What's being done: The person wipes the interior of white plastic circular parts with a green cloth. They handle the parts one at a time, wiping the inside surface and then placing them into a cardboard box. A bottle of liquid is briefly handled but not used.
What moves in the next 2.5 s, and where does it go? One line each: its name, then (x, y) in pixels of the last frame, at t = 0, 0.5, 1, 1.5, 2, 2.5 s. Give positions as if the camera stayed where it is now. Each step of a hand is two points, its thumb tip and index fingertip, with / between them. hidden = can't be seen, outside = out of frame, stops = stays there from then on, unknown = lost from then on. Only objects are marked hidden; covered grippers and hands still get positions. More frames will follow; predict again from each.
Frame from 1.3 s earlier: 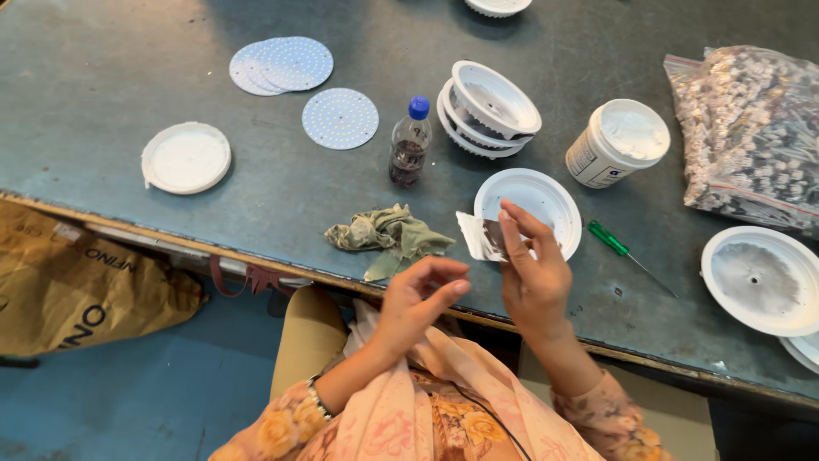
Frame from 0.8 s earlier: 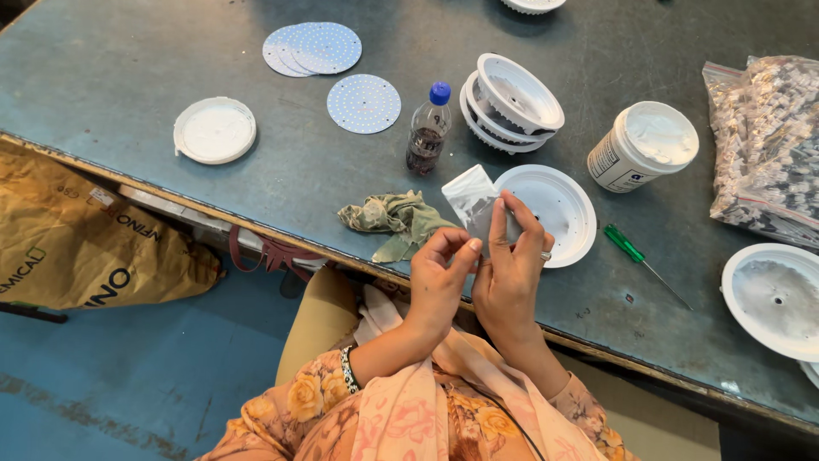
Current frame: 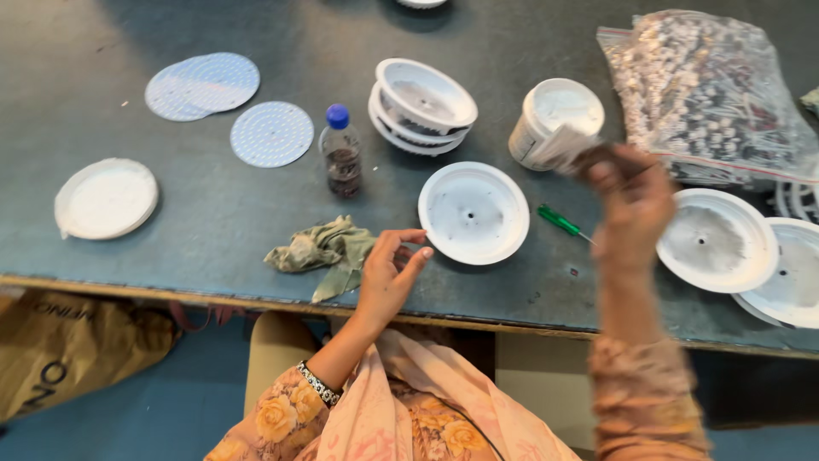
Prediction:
metal scraper with white paste: (581, 154) (599, 118) (609, 111) (607, 122) (582, 105) (580, 96)
left hand: (429, 250)/(423, 232) (426, 238)/(424, 225) (422, 234)/(421, 224) stops
right hand: (597, 164)/(615, 148) (621, 118)/(603, 109) (614, 86)/(626, 80) (621, 101)/(623, 112) (599, 85)/(596, 97) (587, 97)/(584, 88)

